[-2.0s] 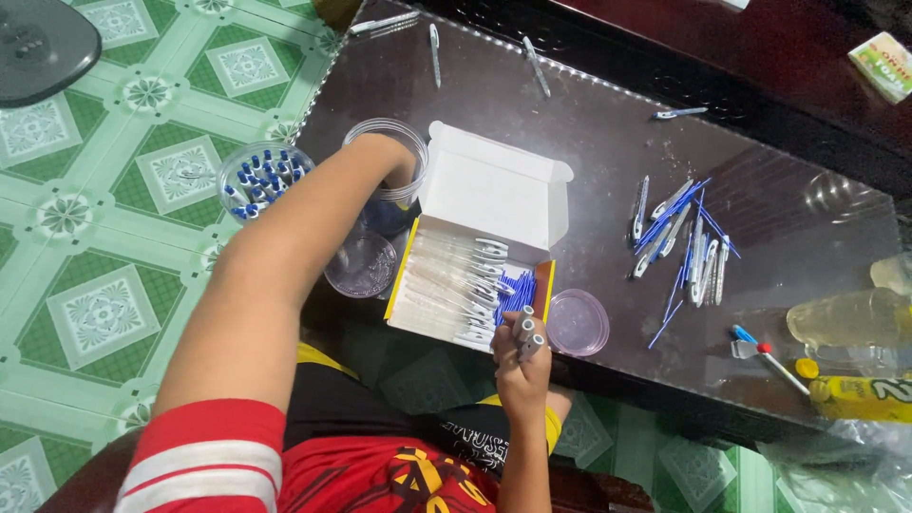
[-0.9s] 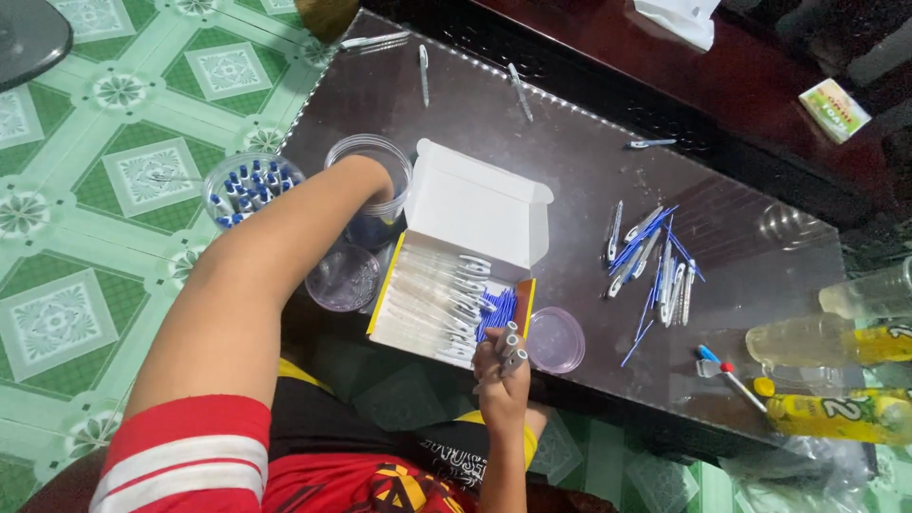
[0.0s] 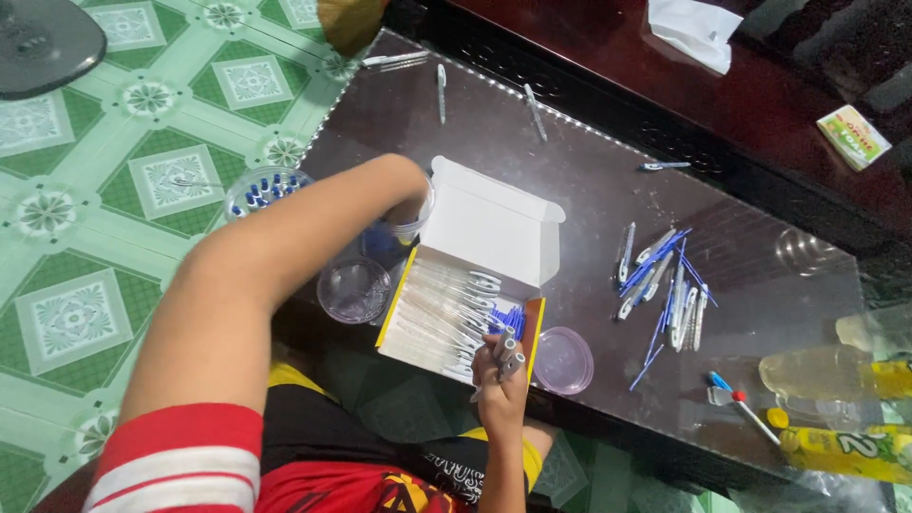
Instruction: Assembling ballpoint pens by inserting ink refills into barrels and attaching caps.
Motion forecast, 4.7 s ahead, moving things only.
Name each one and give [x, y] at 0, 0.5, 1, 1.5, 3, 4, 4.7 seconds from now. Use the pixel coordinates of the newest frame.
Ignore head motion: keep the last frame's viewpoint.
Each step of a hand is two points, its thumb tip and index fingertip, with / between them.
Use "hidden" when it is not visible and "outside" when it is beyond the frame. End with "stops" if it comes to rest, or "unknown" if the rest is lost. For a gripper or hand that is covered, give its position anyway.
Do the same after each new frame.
bunch of white and clear pen barrels: [507, 358] [497, 290] [539, 378] [554, 396] [472, 393] [469, 423] [460, 417]
bunch of blue pen push caps: hidden [456, 249] [472, 340] [488, 340] [453, 324] [455, 349] [441, 348]
left hand: [408, 211]/[414, 201] [426, 273]/[422, 270] [447, 358]/[441, 347] [481, 358]/[488, 347] [439, 347]/[438, 342] [437, 383]/[458, 382] [411, 366]/[426, 378]
right hand: [485, 353]/[481, 344] [489, 279]/[478, 270] [498, 379]/[505, 355] [518, 383]/[526, 378] [455, 397]/[462, 392] [445, 427]/[451, 418] [439, 426]/[443, 412]

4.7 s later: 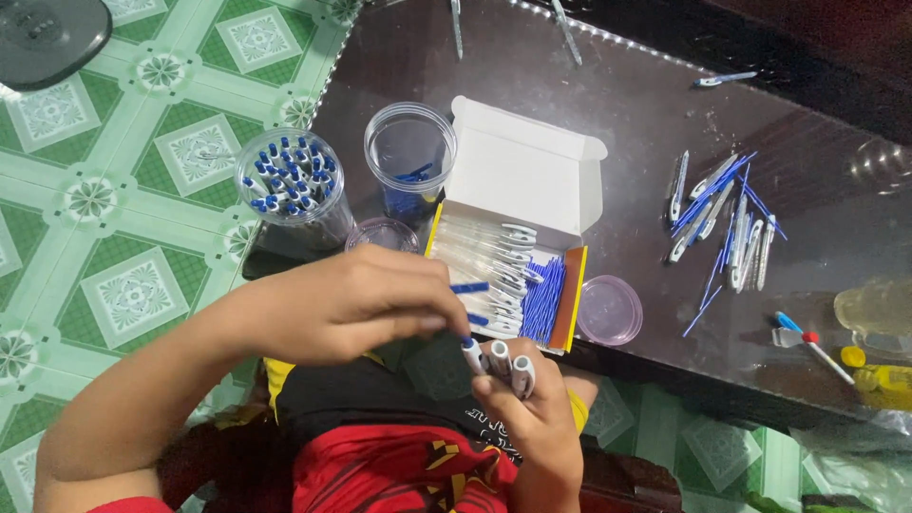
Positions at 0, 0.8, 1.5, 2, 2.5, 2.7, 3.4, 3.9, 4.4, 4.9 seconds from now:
bunch of white and clear pen barrels: [499, 370] [464, 394] [455, 424] [455, 409] [469, 384] [473, 386] [455, 415] [457, 430] [454, 398] [466, 411]
bunch of blue pen push caps: [472, 304] [452, 353] [445, 392] [466, 391] [477, 321] [473, 325] [469, 341] [484, 380] [479, 348] [496, 350]
left hand: [440, 325]/[458, 336] [413, 355]/[434, 336] [407, 380]/[425, 371] [429, 400]/[451, 382] [453, 338]/[458, 326] [463, 343]/[462, 327] [441, 375]/[425, 366] [435, 402]/[420, 401] [448, 376]/[426, 372] [471, 376]/[466, 379]
right hand: [478, 380]/[481, 366] [446, 409]/[440, 393] [447, 450]/[431, 440] [444, 430]/[453, 440] [454, 402]/[463, 416] [460, 404]/[437, 402] [449, 436]/[455, 450] [442, 451]/[444, 459] [442, 416]/[414, 406] [455, 431]/[440, 443]

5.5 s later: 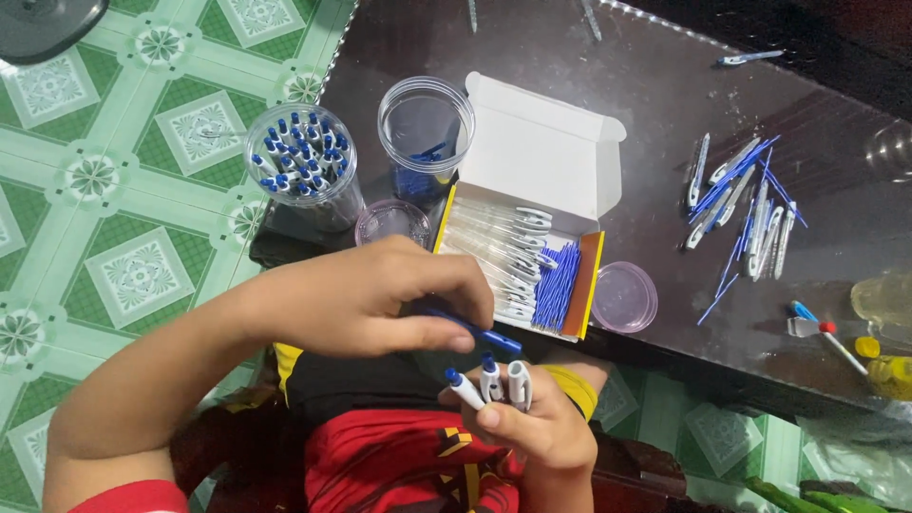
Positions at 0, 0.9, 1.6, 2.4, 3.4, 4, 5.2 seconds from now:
bunch of white and clear pen barrels: [492, 392] [461, 393] [474, 386] [469, 361] [470, 360] [474, 360] [488, 364]
bunch of blue pen push caps: [492, 341] hidden hidden [456, 332] hidden hidden [497, 334]
left hand: [470, 348]/[482, 330] [506, 358]/[448, 327] [507, 345]/[469, 338] [487, 313]/[464, 307] [487, 332]/[472, 337] [492, 331]/[476, 330] [486, 328]/[483, 325]
right hand: [479, 410]/[448, 396] [440, 407]/[417, 387] [441, 387]/[437, 384] [454, 378]/[428, 368] [453, 375]/[448, 376] [455, 377]/[471, 386] [467, 384]/[450, 370]

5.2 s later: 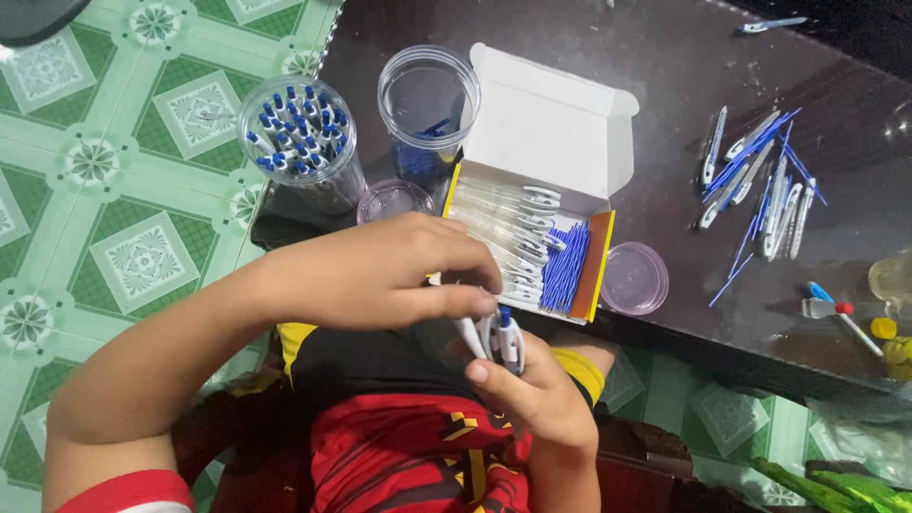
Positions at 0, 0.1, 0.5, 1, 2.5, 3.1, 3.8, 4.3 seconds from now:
bunch of white and clear pen barrels: [494, 346] [501, 343] [493, 348] [484, 358] [485, 374] [482, 379] [494, 402] [488, 407]
bunch of blue pen push caps: [503, 315] [505, 307] [500, 319] [492, 329] [460, 354] [471, 369] [490, 399] [474, 400]
left hand: [492, 309]/[489, 306] [490, 307]/[487, 305] [497, 312]/[469, 308] [478, 327]/[446, 322] [427, 331]/[429, 333] [430, 347]/[420, 348] [432, 351]/[464, 361] [436, 361]/[445, 363]
right hand: [473, 366]/[456, 353] [482, 364]/[464, 355] [472, 369]/[455, 364] [463, 380]/[446, 364] [477, 387]/[459, 367] [477, 394]/[455, 375] [499, 414]/[471, 385] [495, 425]/[470, 386]

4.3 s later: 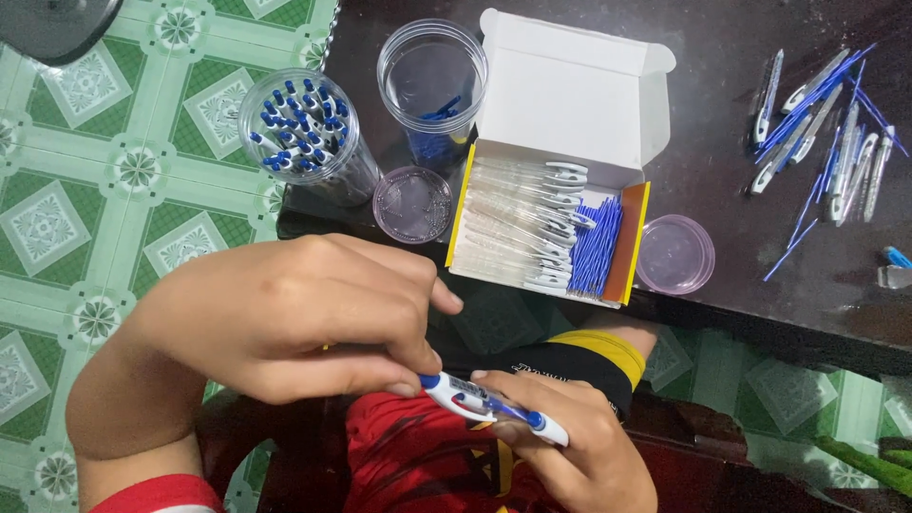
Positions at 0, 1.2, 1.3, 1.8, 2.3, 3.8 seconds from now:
bunch of white and clear pen barrels: [497, 408] [499, 408] [501, 408] [532, 379] [562, 372] [544, 362]
bunch of blue pen push caps: [483, 400] [484, 400] [486, 398] [520, 345] [570, 328] [543, 278]
left hand: [410, 382]/[428, 379] [415, 381]/[407, 384] [418, 380]/[404, 386] [470, 360]/[483, 340] [510, 350]/[521, 338] [500, 344]/[488, 346]
right hand: [504, 427]/[479, 386] [502, 423]/[479, 387] [501, 421]/[479, 386] [507, 399]/[486, 389] [544, 397]/[505, 372] [549, 383]/[495, 398]

